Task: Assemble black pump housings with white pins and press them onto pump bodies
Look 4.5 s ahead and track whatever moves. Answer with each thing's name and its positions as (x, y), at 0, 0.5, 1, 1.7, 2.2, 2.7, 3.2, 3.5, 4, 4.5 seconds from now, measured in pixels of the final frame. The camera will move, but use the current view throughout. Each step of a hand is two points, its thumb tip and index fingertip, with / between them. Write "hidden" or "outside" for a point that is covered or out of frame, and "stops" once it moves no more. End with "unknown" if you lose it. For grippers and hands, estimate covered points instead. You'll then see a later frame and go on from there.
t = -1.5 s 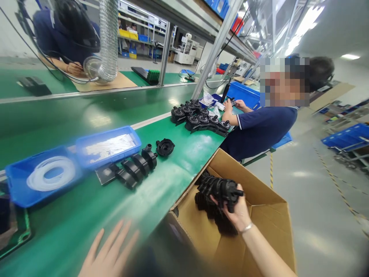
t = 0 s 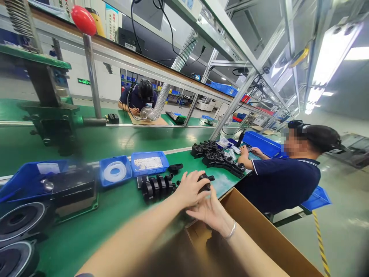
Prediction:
stack of black pump housings: (199, 184) (189, 189) (186, 175) (181, 172) stops
small white pin: hidden hidden hidden hidden hidden hidden (164, 159) (152, 203) (138, 224) (124, 227)
left hand: (209, 193)/(210, 181) (196, 176)/(198, 169) (191, 194)/(199, 183) (138, 167)/(139, 157) (148, 165)/(146, 162) (149, 164)/(147, 162) (151, 158)/(152, 157) (142, 205)/(142, 212) (132, 214)/(134, 219) (123, 218)/(124, 228)
right hand: (207, 184)/(192, 192) (197, 175)/(200, 171) (193, 171)/(194, 169) (186, 163)/(187, 160) (150, 161)/(150, 159) (151, 161)/(152, 159) (164, 158)/(163, 159) (154, 203)/(151, 206) (141, 223)/(139, 235) (125, 231)/(124, 241)

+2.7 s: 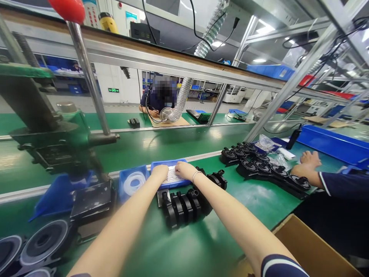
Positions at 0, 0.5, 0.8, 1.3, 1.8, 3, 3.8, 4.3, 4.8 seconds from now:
round black pump housing: hidden hidden hidden hidden hidden (165, 205) (159, 246) (145, 260) (137, 274)
small white pin: hidden (188, 179) (174, 249) outside outside (160, 236) (181, 259) (174, 271) (163, 267)
small square metal plate: (162, 198) (162, 198) (162, 198) (162, 198) (162, 198) hidden (137, 241) (136, 244) (135, 248)
left hand: (171, 176)/(169, 172) (172, 177)/(174, 175) (161, 257)/(162, 264) (148, 263)/(151, 272) (137, 269)/outside (157, 211)/(164, 192) (144, 262)/(139, 231) (131, 246)/(145, 234) (117, 260)/(139, 253)
right hand: (173, 172)/(173, 170) (188, 178)/(188, 179) (177, 254)/(173, 253) outside outside (163, 244)/(159, 245) (184, 268)/(178, 268) outside (165, 276)/outside

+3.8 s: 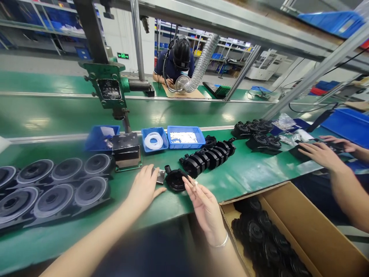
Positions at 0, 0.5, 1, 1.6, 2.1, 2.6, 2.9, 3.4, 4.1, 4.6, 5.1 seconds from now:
round black pump housing: (176, 180) (169, 183) (165, 185) (162, 187) (165, 188) (165, 190) (165, 184) (163, 171) (174, 160) (169, 158) (163, 157)
small white pin: (195, 183) (191, 185) (186, 183) (168, 191) (168, 192) hidden hidden hidden (178, 159) hidden hidden
left hand: (165, 187)/(161, 170) (160, 171)/(168, 169) (153, 174)/(166, 176) (155, 184)/(161, 174) (162, 195)/(168, 178) (160, 203)/(172, 180) (165, 196)/(169, 177) (165, 181)/(168, 166) (168, 153)/(170, 149) (171, 141)/(173, 139) (184, 141)/(182, 138)
right hand: (197, 188)/(193, 187) (191, 191)/(186, 194) (185, 187)/(181, 191) (169, 195)/(164, 202) (171, 198)/(167, 209) (171, 197)/(170, 208) (168, 191)/(168, 203) (185, 184)/(179, 186) (190, 153)/(192, 153) (186, 142)/(187, 138) (188, 139)/(189, 136)

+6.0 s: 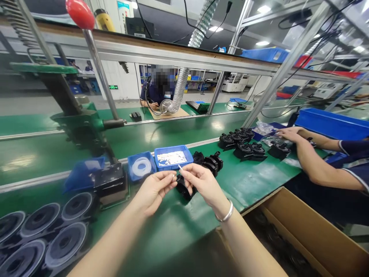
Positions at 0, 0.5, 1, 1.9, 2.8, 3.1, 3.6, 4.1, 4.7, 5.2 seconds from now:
round black pump housing: hidden (179, 187) (179, 187) (179, 187) (175, 212) (166, 218) (161, 217) (157, 217) (155, 218) (139, 200)
small white pin: (180, 168) (160, 207) (150, 212) (154, 216) (185, 213) (187, 207) (164, 220) (162, 219) hidden hidden
left hand: (174, 173)/(176, 173) (153, 202)/(156, 202) (148, 208)/(149, 210) (155, 212)/(152, 217) (173, 214)/(182, 198) (169, 219)/(169, 207) (162, 219)/(162, 206) (153, 223)/(161, 205) (155, 226)/(164, 205) (145, 210)/(147, 188)
right hand: (182, 170)/(180, 173) (164, 213)/(163, 217) (153, 220)/(151, 224) (158, 226)/(155, 221) (187, 217)/(184, 217) (189, 213)/(185, 215) (168, 226)/(166, 229) (165, 229)/(162, 227) (165, 224)/(160, 222) (170, 205)/(167, 203)

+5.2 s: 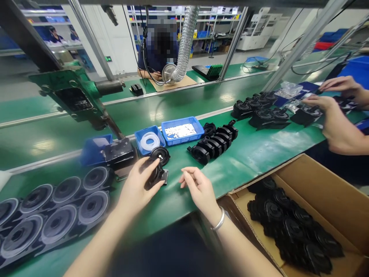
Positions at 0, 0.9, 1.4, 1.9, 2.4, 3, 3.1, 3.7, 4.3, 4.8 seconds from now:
round black pump housing: (152, 172) (176, 165) (170, 157) stops
small white pin: hidden (178, 166) (172, 156) stops
small white pin: hidden hidden hidden hidden hidden (185, 114) (189, 113) (179, 165) (186, 174) (184, 181)
left hand: (160, 180)/(159, 160) (167, 170)/(165, 162) (167, 191)/(165, 178) (173, 131)/(172, 130) (180, 135)/(177, 133) (184, 127)/(181, 126) (185, 123)/(182, 124) (176, 160)/(178, 168) (178, 170)/(175, 175) (179, 176)/(175, 178)
right hand: (185, 175)/(181, 174) (182, 158)/(180, 158) (177, 151)/(174, 143) (178, 136)/(179, 132) (182, 134)/(182, 131) (184, 114)/(187, 119) (188, 113)/(190, 118) (185, 162)/(182, 164) (185, 176)/(182, 175) (185, 185)/(182, 184)

